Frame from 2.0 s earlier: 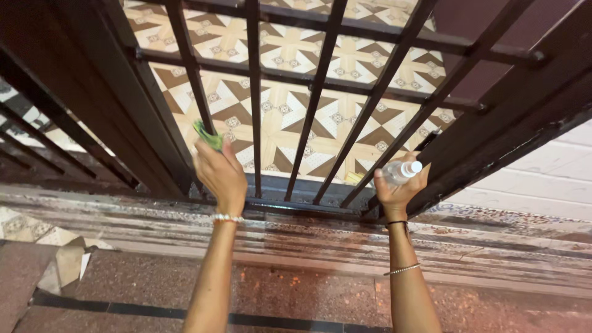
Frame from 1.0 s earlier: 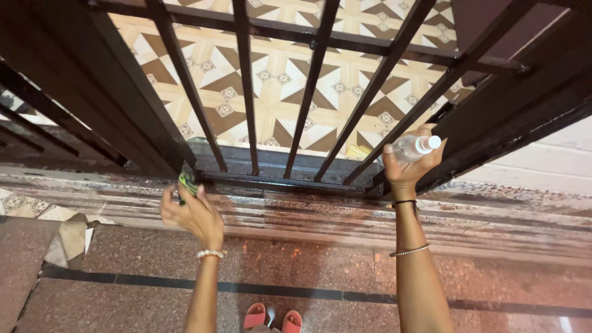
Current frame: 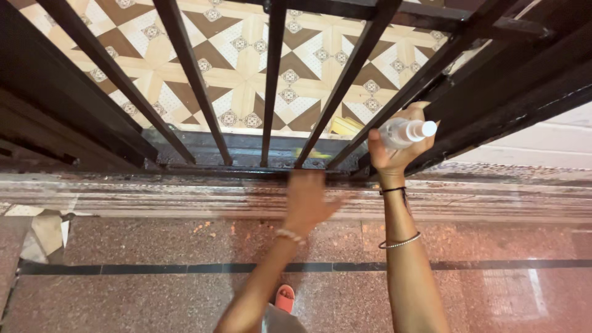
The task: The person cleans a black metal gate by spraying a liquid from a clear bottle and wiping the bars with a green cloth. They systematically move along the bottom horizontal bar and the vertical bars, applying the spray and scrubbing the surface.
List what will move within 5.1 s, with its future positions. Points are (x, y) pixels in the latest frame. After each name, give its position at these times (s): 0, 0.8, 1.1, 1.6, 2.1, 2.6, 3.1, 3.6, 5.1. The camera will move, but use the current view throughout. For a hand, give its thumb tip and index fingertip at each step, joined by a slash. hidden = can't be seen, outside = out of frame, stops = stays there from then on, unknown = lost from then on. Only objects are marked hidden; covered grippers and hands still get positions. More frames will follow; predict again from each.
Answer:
green patterned cloth: (311, 157) (278, 150) (299, 160) (333, 176) (280, 154) (188, 168) (185, 172) (333, 180) (194, 151)
clear spray bottle: (404, 132) (394, 134) (392, 137) (397, 135) (402, 134) (403, 134) (405, 131) (406, 137) (407, 138)
left hand: (341, 200)/(313, 177) (315, 196)/(286, 179) (349, 212)/(337, 170) (338, 205)/(340, 175) (298, 196)/(283, 172) (213, 195)/(197, 168) (209, 194)/(194, 165) (333, 200)/(337, 174) (232, 170)/(193, 150)

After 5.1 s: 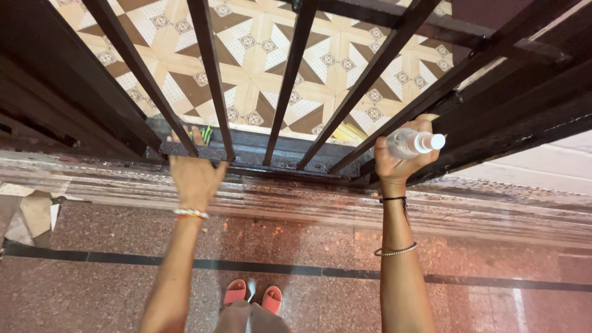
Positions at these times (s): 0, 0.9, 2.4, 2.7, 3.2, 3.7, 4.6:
green patterned cloth: (200, 136) (328, 171) (201, 134) (258, 147) (291, 148) (245, 139) (262, 150)
clear spray bottle: (412, 143) (412, 144) (416, 138) (413, 135) (411, 132) (409, 159) (186, 232)
left hand: (235, 159)/(199, 135) (341, 208)/(337, 174) (233, 156)/(192, 139) (296, 178)/(257, 161) (320, 186)/(296, 168) (263, 179)/(246, 151) (210, 225)/(198, 211)
right hand: (376, 137)/(398, 133) (377, 137)/(402, 135) (381, 130)/(403, 131) (380, 128)/(402, 128) (379, 126)/(400, 125) (378, 157)/(410, 144) (250, 186)/(265, 160)

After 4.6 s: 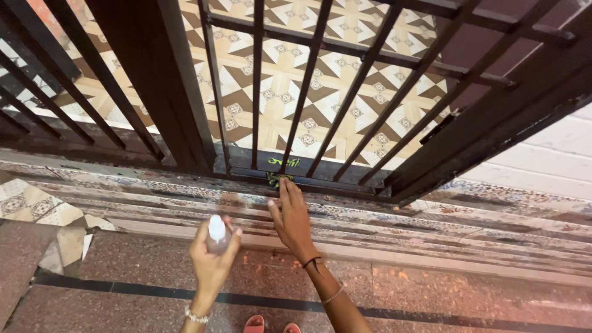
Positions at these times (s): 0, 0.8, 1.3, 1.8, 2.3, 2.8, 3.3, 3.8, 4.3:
green patterned cloth: (282, 171) (334, 175) (361, 138) (340, 169) (309, 152) (291, 96) (290, 93) (287, 161) (319, 121)
clear spray bottle: (217, 237) (237, 135) (249, 129) (255, 127) (250, 130) (243, 133) stops
left hand: (238, 231)/(228, 219) (255, 144)/(254, 133) (260, 137)/(261, 129) (263, 136)/(264, 130) (259, 136)/(261, 130) (248, 137)/(257, 120) (251, 137)/(260, 117) (251, 137)/(257, 122) (248, 138)/(254, 122)
right hand: (271, 202)/(284, 180) (320, 186)/(325, 181) (353, 153)/(381, 142) (335, 167)/(347, 163) (303, 150)/(306, 151) (283, 106)/(295, 99) (295, 110)/(302, 92) (284, 166)/(289, 155) (315, 124)/(318, 122)

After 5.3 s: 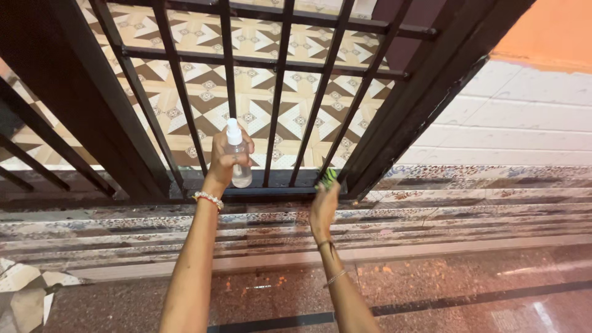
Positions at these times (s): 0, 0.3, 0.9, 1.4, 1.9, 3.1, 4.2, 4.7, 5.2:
green patterned cloth: (328, 178) (400, 111) (351, 184) (320, 174) (318, 184) (322, 186) (195, 182) (290, 170) (319, 172)
clear spray bottle: (238, 155) (239, 154) (244, 153) (247, 151) (250, 150) (254, 148) (261, 143) (257, 139) (256, 142)
left hand: (243, 157)/(246, 140) (242, 155)/(246, 135) (252, 156)/(250, 138) (259, 160)/(256, 151) (262, 159)/(258, 148) (265, 158)/(261, 150) (275, 156)/(266, 132) (276, 152)/(264, 135) (269, 152)/(262, 142)
right hand: (326, 181)/(334, 175) (384, 117)/(405, 109) (340, 186)/(345, 185) (315, 202)/(321, 181) (314, 215)/(321, 185) (312, 212)/(324, 183) (202, 225)/(192, 189) (279, 202)/(286, 178) (299, 218)/(313, 183)

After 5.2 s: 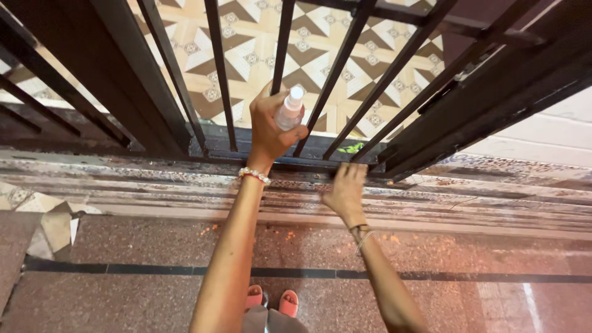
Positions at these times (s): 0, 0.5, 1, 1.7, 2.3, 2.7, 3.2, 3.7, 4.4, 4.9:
green patterned cloth: (351, 150) (234, 154) (329, 142) (323, 143) (305, 147) (249, 134) (304, 142) (245, 130) (345, 148) (241, 138)
clear spray bottle: (290, 111) (291, 110) (277, 108) (282, 106) (292, 111) (290, 106) (283, 108) (291, 106) (283, 107) (288, 106)
left hand: (304, 126)/(296, 112) (305, 126)/(296, 107) (291, 123)/(283, 109) (301, 122)/(289, 97) (307, 125)/(297, 96) (303, 123)/(295, 95) (297, 121)/(290, 97) (303, 123)/(294, 94) (297, 121)/(289, 96) (302, 120)/(294, 94)
right hand: (320, 196)/(341, 160) (240, 188)/(251, 160) (299, 176)/(324, 155) (295, 173)/(321, 161) (266, 167)/(292, 144) (241, 173)/(250, 157) (273, 173)/(293, 154) (235, 162)/(247, 136) (302, 161)/(328, 167) (225, 171)/(234, 154)

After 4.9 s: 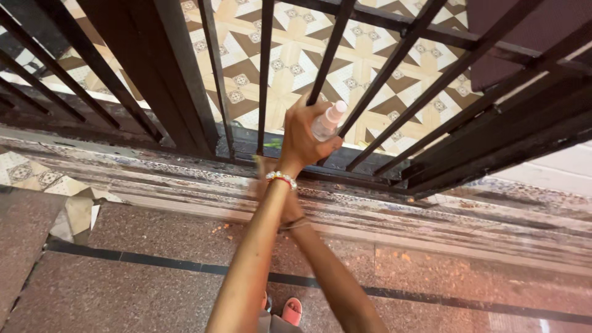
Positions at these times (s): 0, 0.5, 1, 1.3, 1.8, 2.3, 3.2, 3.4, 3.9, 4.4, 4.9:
green patterned cloth: (271, 147) (340, 160) (263, 135) (349, 156) (359, 185) (431, 112) (408, 136) (373, 163) (480, 135) (426, 168) (378, 167)
clear spray bottle: (327, 122) (321, 119) (327, 119) (323, 119) (311, 111) (305, 111) (309, 115) (308, 114) (309, 119) stops
left hand: (339, 137)/(334, 112) (334, 134)/(327, 111) (336, 135)/(331, 107) (337, 135)/(331, 117) (323, 128)/(314, 120) (317, 125)/(312, 116) (319, 127)/(315, 120) (318, 129)/(311, 121) (321, 133)/(318, 106) (321, 132)/(319, 111) (319, 131)/(318, 117)
right hand: (252, 178)/(263, 162) (306, 182)/(331, 169) (250, 167)/(257, 142) (322, 179)/(344, 156) (360, 201)/(359, 183) (420, 115)/(442, 102) (404, 129)/(411, 124) (374, 156)/(384, 152) (462, 120)/(491, 131) (417, 158)/(439, 154) (370, 158)/(377, 160)

